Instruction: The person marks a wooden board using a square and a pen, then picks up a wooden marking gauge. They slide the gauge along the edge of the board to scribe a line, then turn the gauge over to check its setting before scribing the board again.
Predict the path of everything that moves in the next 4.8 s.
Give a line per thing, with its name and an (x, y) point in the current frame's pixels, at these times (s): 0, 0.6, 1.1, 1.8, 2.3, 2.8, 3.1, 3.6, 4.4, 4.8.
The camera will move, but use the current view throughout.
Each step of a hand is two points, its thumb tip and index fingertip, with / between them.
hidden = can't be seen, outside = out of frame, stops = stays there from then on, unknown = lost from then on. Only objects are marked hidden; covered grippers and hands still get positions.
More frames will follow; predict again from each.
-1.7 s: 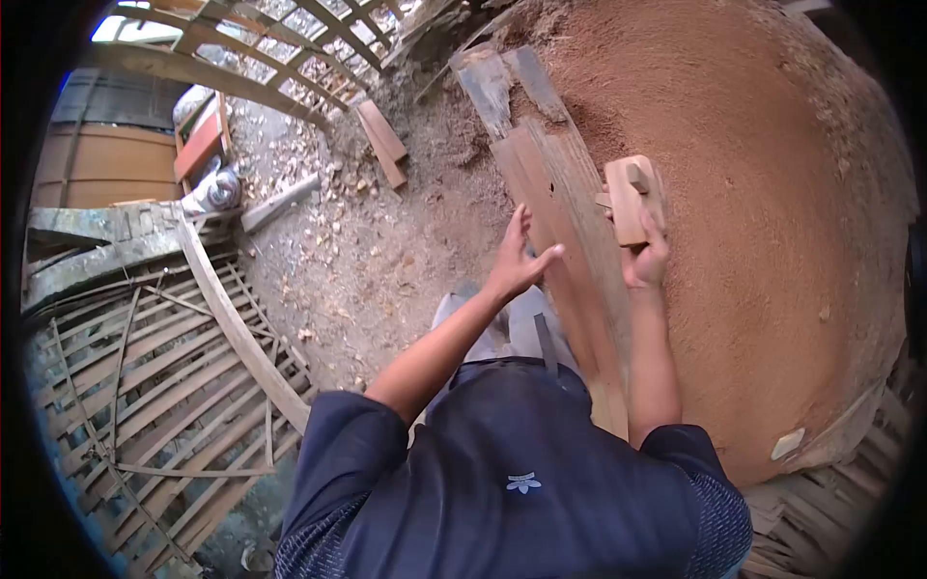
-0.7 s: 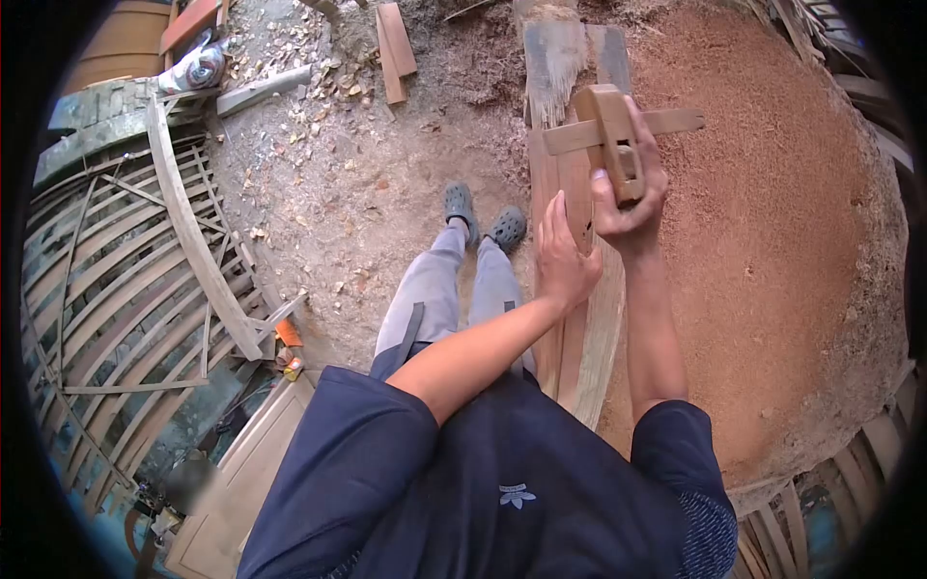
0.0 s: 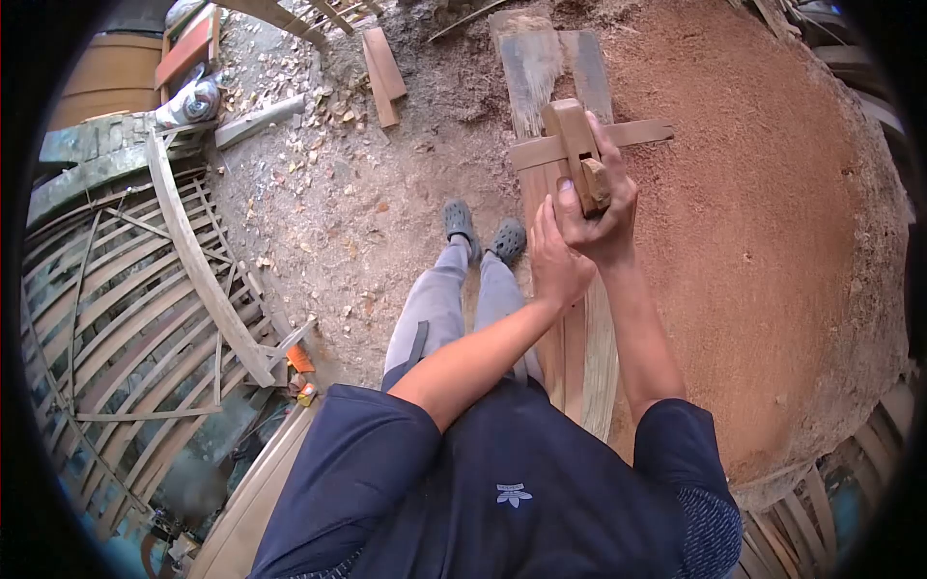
wooden marking gauge: (578, 153) (590, 170) (576, 164) (619, 246) (546, 371) (512, 349) (470, 339) (444, 528) (508, 419) (515, 394)
left hand: (587, 245)/(548, 198) (584, 243)/(543, 196) (586, 241)/(546, 198) (556, 252)/(528, 181) (526, 287)/(581, 308) (449, 294)/(493, 292) (375, 291)/(418, 247) (375, 491)/(322, 439) (496, 414)/(540, 303) (486, 331)/(537, 261)
right hand: (575, 186)/(596, 121) (636, 186)/(590, 151) (601, 170)/(576, 150) (649, 291)/(626, 200) (556, 412)/(579, 339) (518, 353)/(550, 287) (529, 388)/(634, 370) (384, 549)/(538, 513) (485, 437)/(534, 399) (535, 463)/(559, 343)

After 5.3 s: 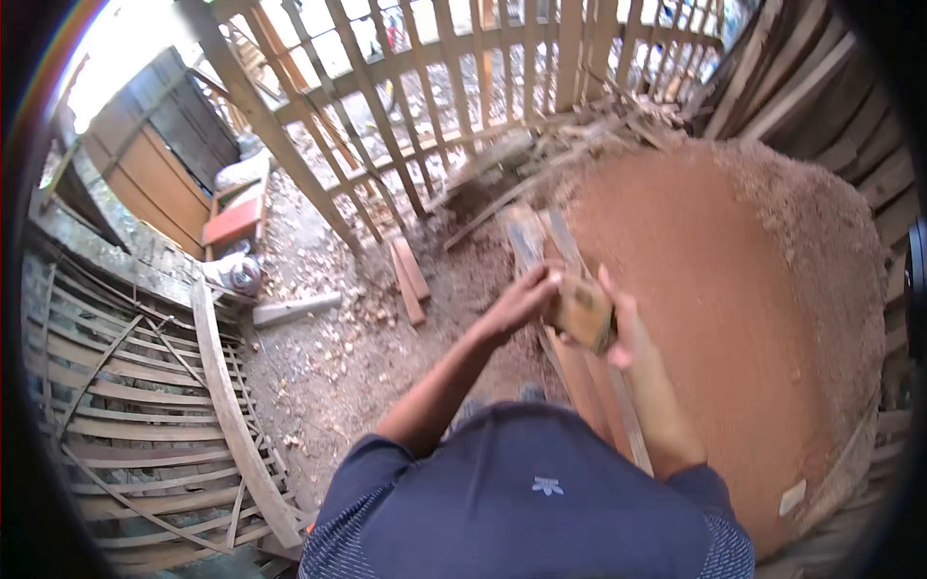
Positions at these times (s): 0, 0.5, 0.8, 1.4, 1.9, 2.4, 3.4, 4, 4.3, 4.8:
wooden marking gauge: (582, 310) (586, 307) (577, 323) (579, 322) (590, 314) (601, 340) (649, 333) (632, 316) (577, 276) (597, 303)
left hand: (558, 277)/(566, 269) (525, 264)/(542, 247) (535, 280)/(556, 262) (573, 285)/(573, 273) (594, 281)/(582, 265) (607, 324)/(597, 306) (569, 343)/(581, 309) (539, 292)/(516, 281) (602, 346)/(563, 322) (603, 344)/(557, 325)
right hand: (605, 268)/(568, 277) (573, 317)/(594, 282) (560, 334)/(581, 297) (557, 330)/(581, 291) (566, 323)/(590, 284) (584, 359)/(608, 324) (637, 340)/(655, 320) (629, 313)/(637, 299) (568, 279)/(575, 261) (590, 303)/(598, 286)

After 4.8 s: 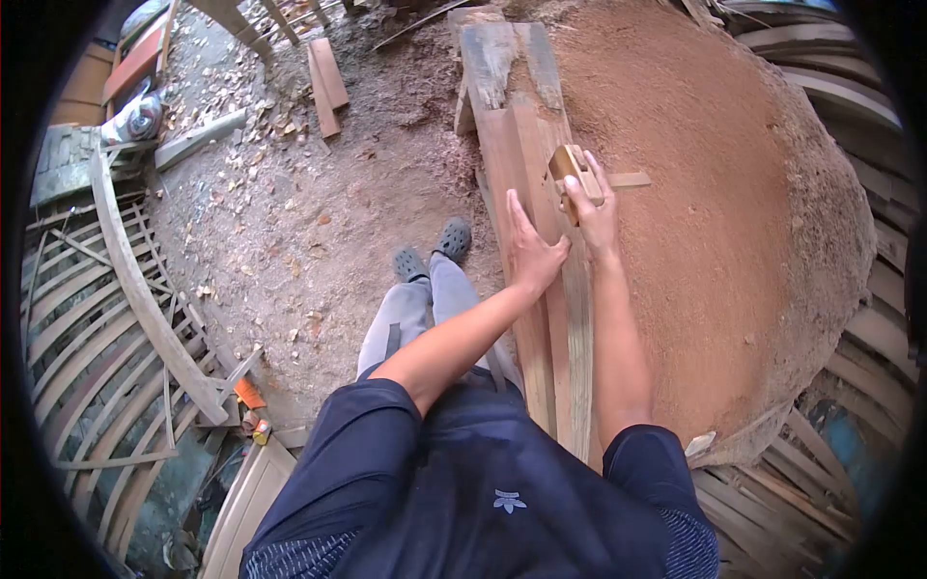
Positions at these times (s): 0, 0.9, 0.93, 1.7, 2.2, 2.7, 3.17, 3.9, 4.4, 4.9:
wooden marking gauge: (577, 178) (628, 271) (628, 269) (559, 136) (557, 136) (560, 130) (564, 144) (606, 159) (609, 288) (601, 342)
left hand: (567, 234)/(508, 190) (551, 248)/(510, 212) (554, 249)/(512, 212) (568, 245)/(525, 206) (567, 246)/(526, 206) (566, 247)/(524, 205) (563, 245)/(524, 205) (553, 241)/(510, 202) (619, 287)/(597, 223) (611, 348)/(597, 285)
right hand: (568, 177)/(584, 153) (620, 274)/(635, 253) (620, 273)/(635, 252) (545, 146)/(559, 118) (541, 141)/(556, 114) (536, 117)/(537, 126) (544, 102)/(531, 114) (591, 177)/(607, 136) (593, 304)/(628, 257) (580, 358)/(622, 322)

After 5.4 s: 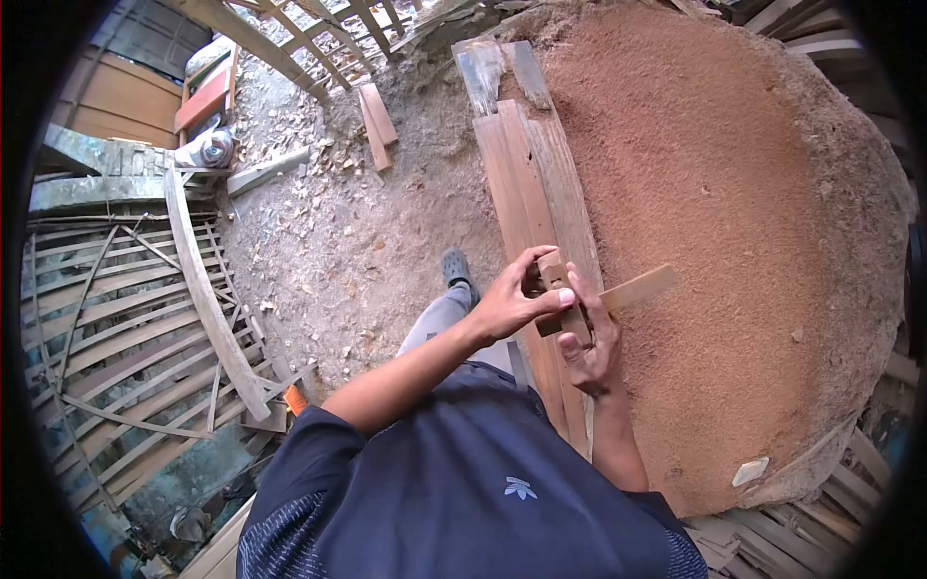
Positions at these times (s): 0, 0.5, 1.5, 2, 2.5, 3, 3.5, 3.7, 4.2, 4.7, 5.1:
wooden marking gauge: (562, 298) (553, 309) (560, 293) (585, 241) (554, 198) (549, 183) (552, 192) (554, 198) (552, 191) (597, 206) (529, 261)
left hand: (569, 297)/(556, 251) (553, 320)/(532, 255) (554, 268)/(545, 249) (543, 278)/(511, 232) (569, 276)/(527, 237) (566, 279)/(528, 239) (567, 275)/(527, 236) (566, 276)/(527, 235) (567, 280)/(527, 240) (565, 277)/(527, 237) (569, 284)/(540, 242)
right hand: (557, 332)/(574, 274) (550, 329)/(606, 301) (548, 349)/(610, 296) (584, 255)/(595, 216) (554, 205)/(558, 171) (547, 195)/(555, 164) (548, 200)/(557, 169) (548, 207)/(553, 174) (547, 202)/(554, 170) (622, 203)/(607, 178) (567, 252)/(528, 232)

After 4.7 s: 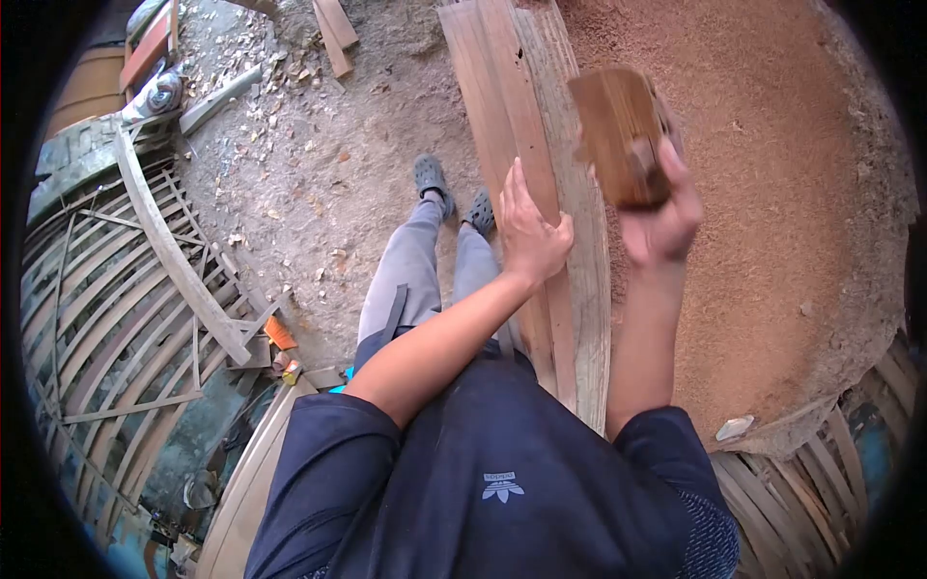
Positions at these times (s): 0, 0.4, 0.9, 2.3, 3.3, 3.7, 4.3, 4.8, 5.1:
wooden marking gauge: (623, 138) (514, 215) (515, 219) (560, 146) (562, 161) (560, 155) (561, 160) (691, 161) (683, 212)
left hand: (561, 214)/(511, 160) (565, 222)/(530, 166) (568, 222)/(533, 167) (578, 251)/(527, 195) (574, 248)/(526, 192) unknown
right hand: (666, 143)/(638, 96) (575, 210)/(514, 167) (587, 205)/(516, 164) (539, 171)/(566, 122) (540, 182)/(571, 134) (539, 180)/(568, 134) (535, 171)/(567, 120) (678, 172)/(721, 141) (673, 219)/(711, 195)

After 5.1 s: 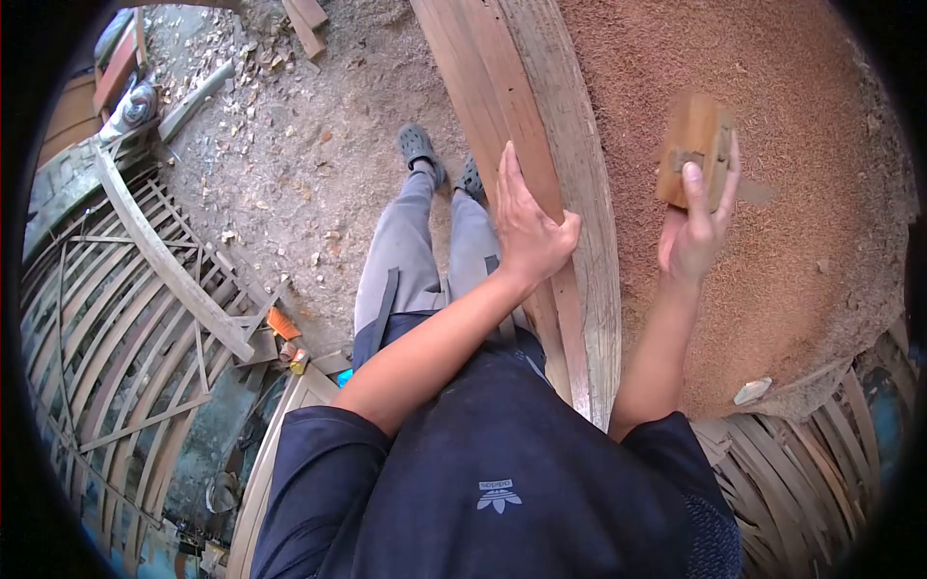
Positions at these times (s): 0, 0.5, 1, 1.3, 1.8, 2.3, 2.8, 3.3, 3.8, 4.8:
wooden marking gauge: (697, 155) (667, 175) (521, 249) (517, 237) (524, 230) (521, 237) (580, 235) (558, 262) (608, 229) (563, 158)
right hand: (687, 162)/(725, 136) (666, 194)/(696, 149) (599, 297)/(528, 189) (597, 275)/(523, 177) (610, 256)/(523, 159) (605, 267)/(520, 180) (576, 301)/(596, 182) (542, 303)/(570, 225) (601, 276)/(628, 193) (543, 193)/(575, 131)

